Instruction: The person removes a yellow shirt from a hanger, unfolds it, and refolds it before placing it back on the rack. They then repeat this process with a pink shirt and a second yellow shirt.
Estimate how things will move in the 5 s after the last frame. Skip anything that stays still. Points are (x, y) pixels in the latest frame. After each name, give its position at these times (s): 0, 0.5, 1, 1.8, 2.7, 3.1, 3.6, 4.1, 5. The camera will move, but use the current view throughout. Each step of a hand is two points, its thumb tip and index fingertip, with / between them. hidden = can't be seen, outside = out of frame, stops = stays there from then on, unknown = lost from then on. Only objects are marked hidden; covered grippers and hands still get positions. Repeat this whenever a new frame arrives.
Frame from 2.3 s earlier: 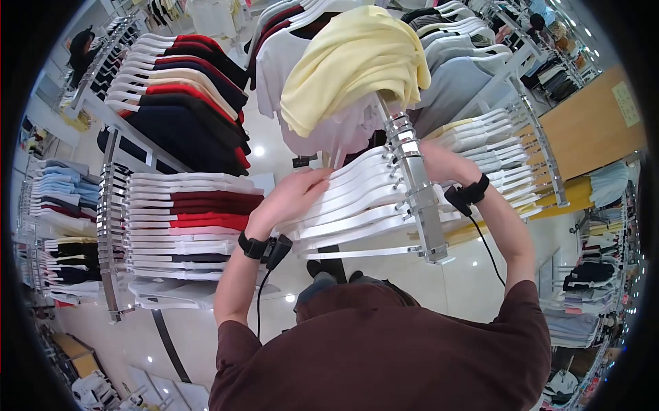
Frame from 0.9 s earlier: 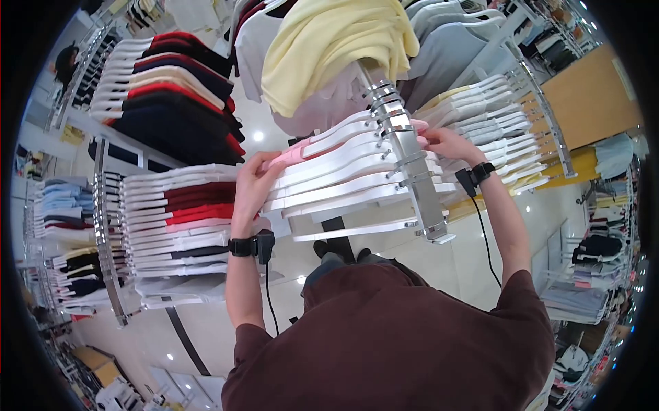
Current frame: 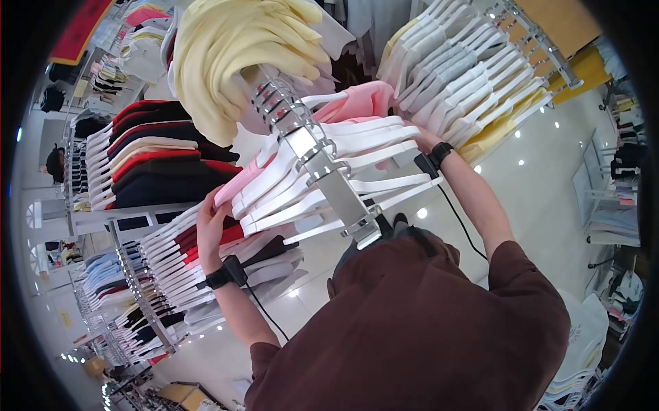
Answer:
pink shirt: (239, 182) (235, 191) (248, 179) (265, 161) (265, 162) (272, 162) (264, 173) (344, 205) (400, 253)
left hand: (225, 206)/(225, 188) (213, 207)/(217, 199) (237, 197)/(236, 185) (250, 167)/(255, 165) (246, 165)/(248, 173) (255, 164)/(257, 170) (244, 184)/(247, 189) (283, 229)/(285, 221) (387, 296)/(384, 287)
right hand: (390, 130)/(381, 129) (386, 133)/(376, 134) (383, 130)/(374, 131) (388, 119)/(380, 121) (375, 119)/(366, 122) (366, 136)/(356, 140) (373, 167)/(369, 171) (391, 183)/(387, 183) (448, 253)/(445, 248)

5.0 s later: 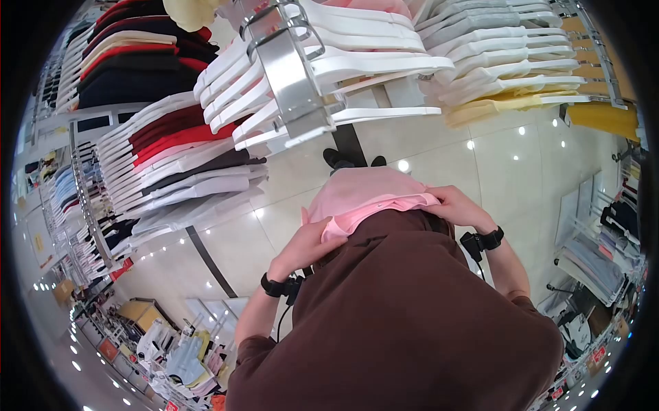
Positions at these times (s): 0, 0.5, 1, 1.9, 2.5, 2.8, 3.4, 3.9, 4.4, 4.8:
pink shirt: (369, 193) (385, 193) (384, 186) (414, 164) (407, 164) (409, 161) (414, 170) (406, 179) (408, 195) (416, 177)
left hand: (342, 239)/(341, 228) (344, 232)/(343, 225) (351, 216)/(345, 213) (404, 186)/(404, 178) (396, 196)/(395, 185) (394, 198)/(394, 186) (400, 205)/(401, 183) (390, 200)/(388, 188) (389, 208)/(384, 188) (384, 188)/(379, 169)
right hand: (424, 210)/(421, 204) (436, 209)/(439, 203) (434, 191)/(445, 190) (415, 192)/(410, 194) (404, 200)/(391, 197) (407, 199)/(393, 193) (412, 223)/(393, 199) (421, 195)/(420, 154) (420, 210)/(406, 196) (425, 199)/(415, 174)

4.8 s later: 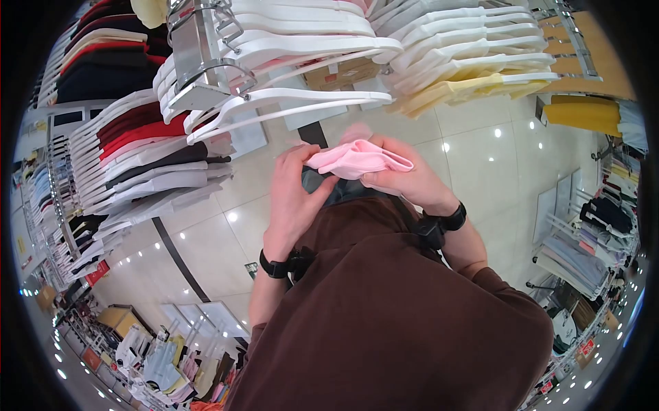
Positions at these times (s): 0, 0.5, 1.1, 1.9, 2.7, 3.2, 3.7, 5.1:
pink shirt: (357, 159) (359, 162) (372, 154) (380, 170) (367, 175) (363, 188) (342, 217) (355, 231)
left hand: (326, 174)/(319, 153) (324, 169)/(316, 147) (316, 178)/(300, 179) (310, 212)/(299, 207) (319, 184)/(317, 171) (296, 226)/(289, 219) (294, 230)/(303, 222) (315, 254)/(314, 243)
right hand: (364, 180)/(354, 155) (374, 179)/(356, 148) (397, 149)/(368, 117) (416, 168)/(380, 131) (406, 195)/(389, 167) (409, 192)/(405, 172) (402, 260)/(392, 252) (418, 279)/(411, 272)

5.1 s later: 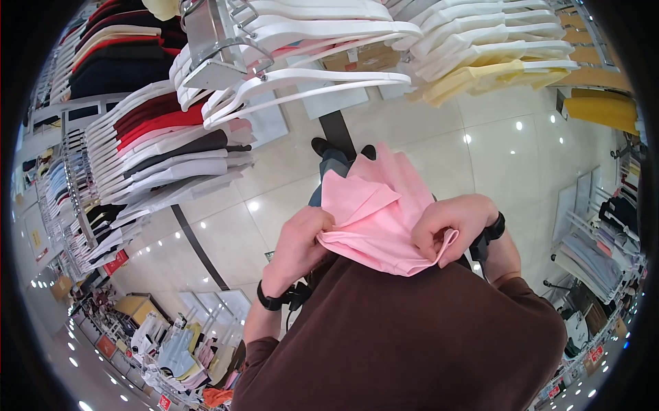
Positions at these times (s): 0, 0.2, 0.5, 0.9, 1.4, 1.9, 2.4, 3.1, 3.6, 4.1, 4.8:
left hand: (336, 241)/(335, 230) (335, 249)/(336, 242) (334, 258)/(339, 254) (350, 280)/(369, 237) (351, 283)/(377, 276) (345, 287)/(371, 284) (342, 283)/(377, 249) (381, 297)/(408, 259) (366, 300)/(368, 275) (306, 267)/(323, 229) (345, 207)/(343, 205)
right hand: (440, 269)/(433, 262) (443, 273)/(432, 267) (373, 191)/(371, 185) (367, 193)/(360, 188) (365, 193)/(354, 190) (376, 199)/(372, 196) (384, 211)/(366, 207) (379, 209)/(364, 206) (379, 227)/(377, 218) (379, 255)/(384, 245) (390, 265)/(376, 231)

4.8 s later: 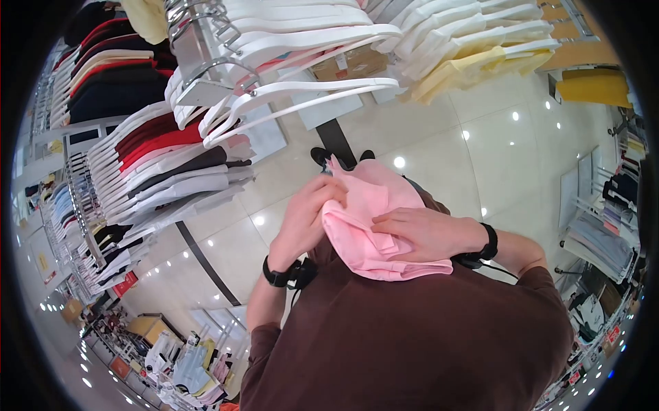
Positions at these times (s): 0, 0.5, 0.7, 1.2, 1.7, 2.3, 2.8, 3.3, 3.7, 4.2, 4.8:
pink shirt: (376, 221) (403, 216) (405, 218) (395, 186) (479, 158) hidden hidden (137, 2) stops
left hand: (343, 210)/(341, 207) (420, 231)/(434, 215) (415, 242)/(427, 221) (389, 231)/(393, 189) (381, 154)/(385, 113) (247, 181)/(255, 160) (202, 184)/(208, 167) (154, 137)/(151, 123) (170, 117)/(162, 102) (174, 126)/(168, 111) (179, 128)/(172, 112)
right hand: (392, 263)/(376, 231) (455, 279)/(424, 259) (449, 264)/(427, 233) (416, 195)/(406, 182) (421, 186)/(415, 158) unknown

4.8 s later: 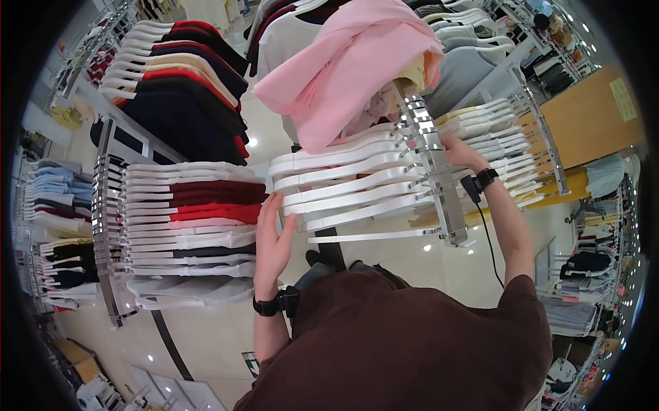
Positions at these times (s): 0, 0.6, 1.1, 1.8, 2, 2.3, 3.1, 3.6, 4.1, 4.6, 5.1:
pink shirt: hidden (423, 147) (421, 198) (410, 217) (426, 232) (444, 256) (476, 278) (456, 281) (431, 295) (429, 296) (442, 266)
left hand: (293, 216)/(280, 194) (301, 217)/(289, 195) (297, 217)/(284, 196) (313, 266)/(305, 253) (333, 276)/(324, 261) (377, 281)/(369, 263) (430, 293)/(430, 284) (407, 315)/(398, 309) (403, 321)/(398, 314) (398, 321)/(396, 314) (425, 274)/(427, 270)
right hand: (436, 154)/(429, 150) (435, 156)/(426, 159) (418, 184)/(411, 184) (433, 243)/(428, 246) (452, 255)/(444, 258) (474, 270)/(468, 270) (518, 272)/(508, 271) (492, 276)/(486, 277) (473, 297)/(468, 293) (464, 288)/(462, 291) (459, 274)/(448, 272)

